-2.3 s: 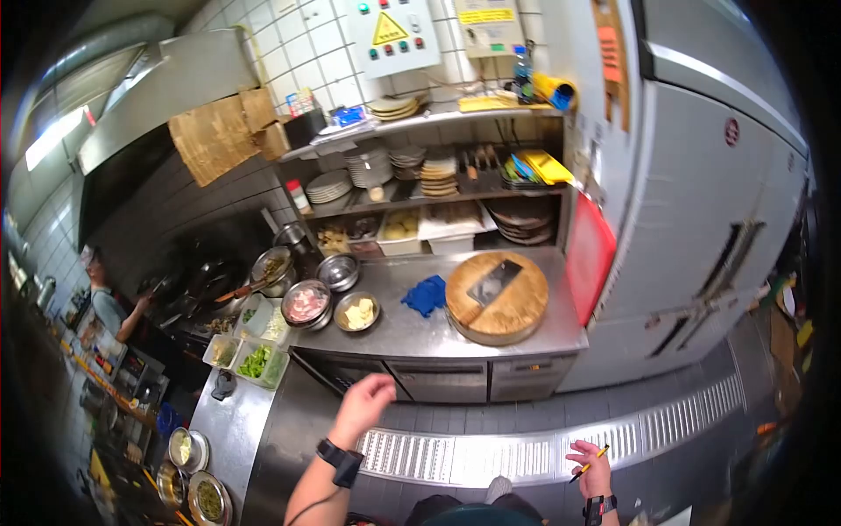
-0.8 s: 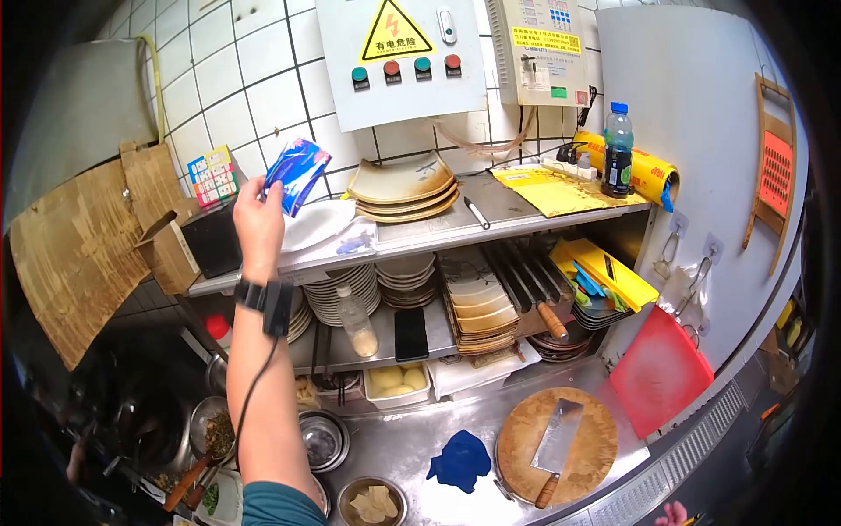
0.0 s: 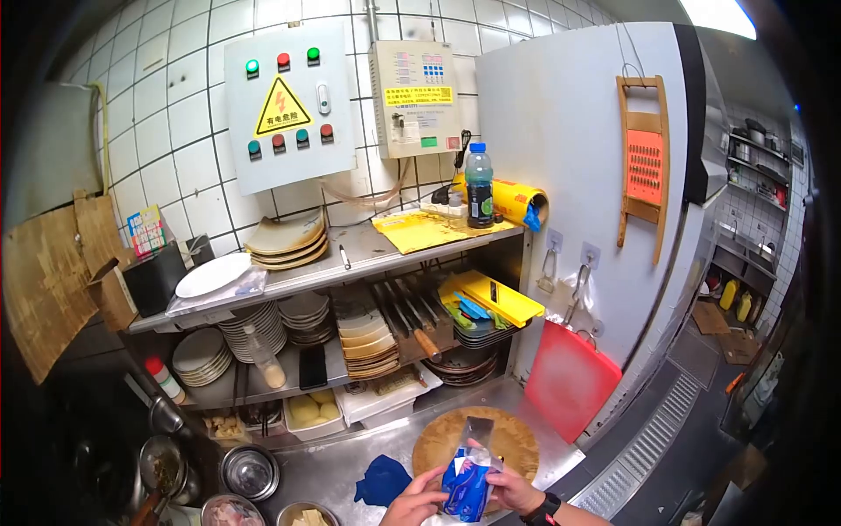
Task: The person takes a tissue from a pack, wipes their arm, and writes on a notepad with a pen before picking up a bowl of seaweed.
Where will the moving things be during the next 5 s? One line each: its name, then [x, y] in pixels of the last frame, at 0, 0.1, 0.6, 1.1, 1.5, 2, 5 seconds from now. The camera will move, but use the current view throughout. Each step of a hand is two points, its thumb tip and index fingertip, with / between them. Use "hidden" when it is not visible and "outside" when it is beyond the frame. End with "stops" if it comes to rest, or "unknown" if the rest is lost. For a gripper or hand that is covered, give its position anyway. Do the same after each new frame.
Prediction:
blue tissue pack: [469, 483] [488, 488] [547, 493] [539, 492] [534, 484] [527, 475] hidden
white tissue: [476, 455] [493, 464] [541, 475] [535, 472] [505, 473] [452, 465] hidden
left hand: [444, 508]/[451, 498] [458, 501]/[468, 493] [522, 502]/[531, 487] [516, 491]/[517, 483] [485, 484]/[487, 483] [432, 477]/[440, 464] unknown
right hand: [489, 478]/[471, 450] [507, 486]/[488, 452] [549, 491]/[536, 448] [537, 506]/[536, 449] [545, 482]/[528, 452] [545, 473]/[525, 455] unknown

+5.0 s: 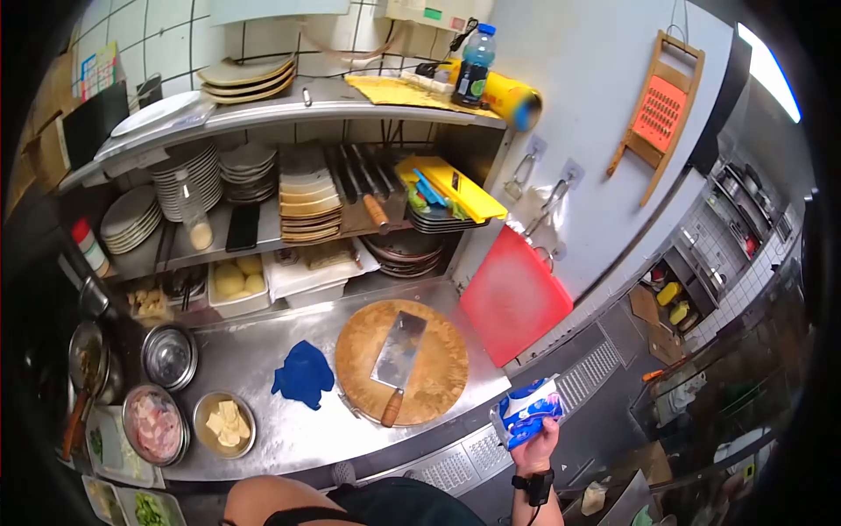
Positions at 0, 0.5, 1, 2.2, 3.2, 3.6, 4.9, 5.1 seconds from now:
yellow and black pen: hidden hidden hidden [413, 388] [426, 460] [544, 492] hidden hidden
blue tissue pack: hidden hidden hidden [371, 409] [158, 100] [158, 100] hidden hidden
white tissue: hidden hidden hidden [334, 439] [114, 103] [537, 508] hidden hidden

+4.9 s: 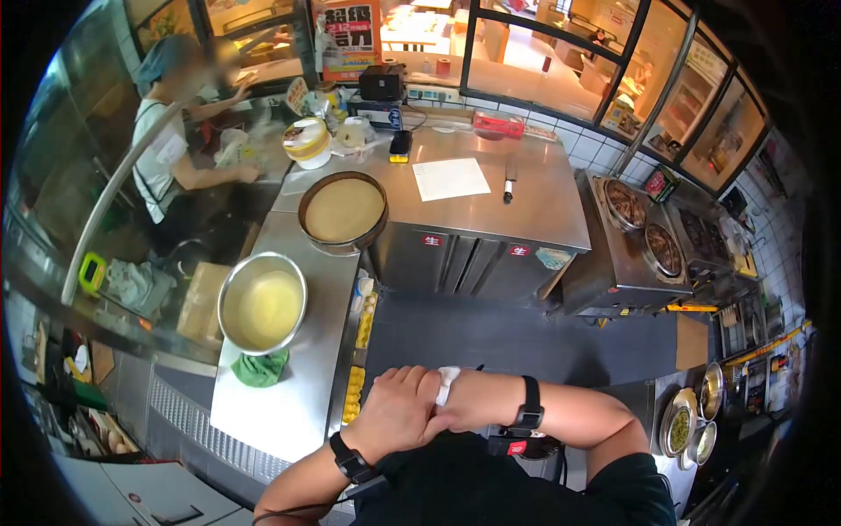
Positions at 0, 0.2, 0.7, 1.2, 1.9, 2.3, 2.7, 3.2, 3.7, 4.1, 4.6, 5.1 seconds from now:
yellow and black pen: [480, 368] [450, 345] [433, 237] [421, 169] [449, 130] [411, 97] [401, 109] [397, 123] [420, 165] [376, 214] [419, 485] outside
white tissue: [447, 385] [422, 327] [410, 228] [417, 162] [379, 173] [380, 111] [389, 127] [398, 135] [379, 242] hidden hidden hidden
left hand: [459, 413]/[438, 380] [428, 346]/[415, 324] [417, 228]/[410, 238] [413, 154]/[432, 172] [367, 163]/[376, 169] [382, 105]/[381, 111] [381, 120]/[392, 124] [393, 130]/[398, 138] [370, 241]/[370, 235] [393, 331]/[401, 324] [523, 516]/[508, 510] [578, 518]/[563, 512]
right hand: [433, 423]/[419, 412] [436, 363]/[411, 357] [419, 256]/[418, 258] [420, 177]/[399, 158] [448, 127]/[432, 122] [410, 86]/[388, 83] [412, 96]/[393, 91] [408, 112]/[393, 110] [419, 158]/[412, 166] [375, 195]/[375, 214] [408, 490]/[417, 497] outside

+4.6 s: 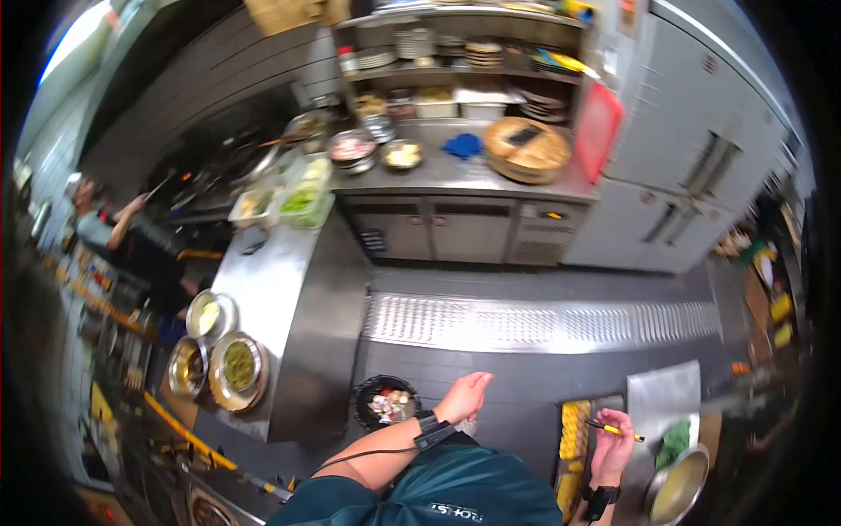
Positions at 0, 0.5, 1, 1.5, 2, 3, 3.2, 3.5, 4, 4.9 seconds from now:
yellow and black pen: [615, 430] [546, 291] [502, 225] [467, 221] [443, 216] [525, 255] stops
stainless steel fridge door: [469, 230] [469, 230] [469, 230] [469, 230] [484, 236] [517, 249] stops
left hand: [488, 377]/[495, 380] [387, 328]/[403, 340] [383, 299]/[392, 303] [391, 268]/[398, 274] [382, 260]/[384, 264] [441, 253]/[441, 257] [440, 250]/[441, 251] [446, 234]/[447, 237] [453, 236]/[453, 235] [448, 249]/[448, 250]
right hand: [626, 425]/[613, 415] [539, 279]/[536, 271] [502, 209]/[497, 211] [474, 206]/[466, 212] [465, 210]/[450, 210] [516, 253]/[530, 251] [521, 250]/[534, 245] [526, 256]/[538, 245] [526, 256]/[545, 254] [523, 256]/[541, 252]

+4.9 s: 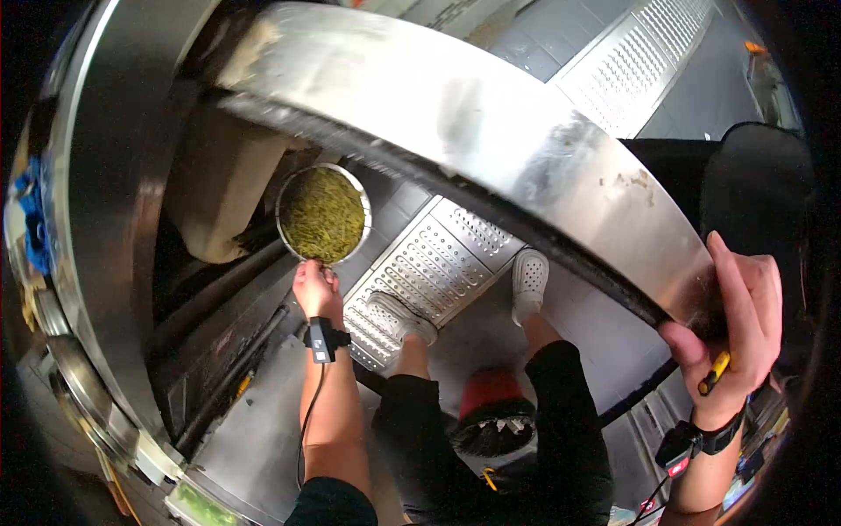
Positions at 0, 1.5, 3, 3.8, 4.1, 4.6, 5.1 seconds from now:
yellow and black pen: [714, 372] outside outside outside outside outside outside
stainless steel fridge door: [480, 145] [284, 278] stops
metal bowl of seaweed: [323, 213] outside outside outside outside outside outside
left hand: [315, 258]/[315, 264] outside outside outside outside outside outside
right hand: [653, 334]/[715, 232] outside outside outside outside outside outside

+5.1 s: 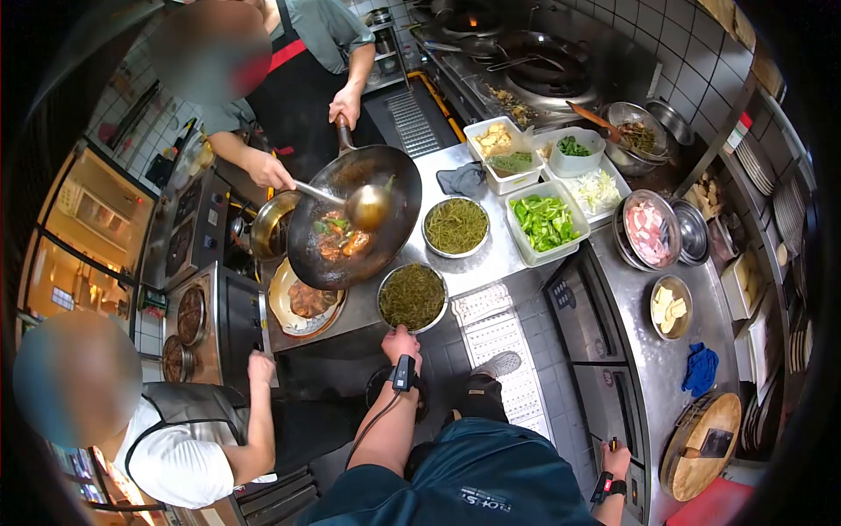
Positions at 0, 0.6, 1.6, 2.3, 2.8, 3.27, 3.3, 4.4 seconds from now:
yellow and black pen: [614, 444] [612, 447] [602, 467] [565, 497] outside outside outside outside
white tissue: hidden hidden hidden hidden hidden [627, 497] [624, 504] outside
metal bowl of seaweed: [413, 297] [420, 288] [518, 332] [629, 358] [672, 369] [672, 369] [672, 369] hidden
left hand: [401, 324]/[404, 329] [410, 316]/[412, 321] [498, 345]/[495, 350] [627, 344]/[627, 344] [662, 391]/[652, 399] [628, 495]/[628, 501] [626, 503]/[626, 509] outside
right hand: [605, 444]/[612, 449] [602, 448]/[612, 450] [594, 463]/[598, 468] [566, 487]/[560, 497] outside outside outside outside

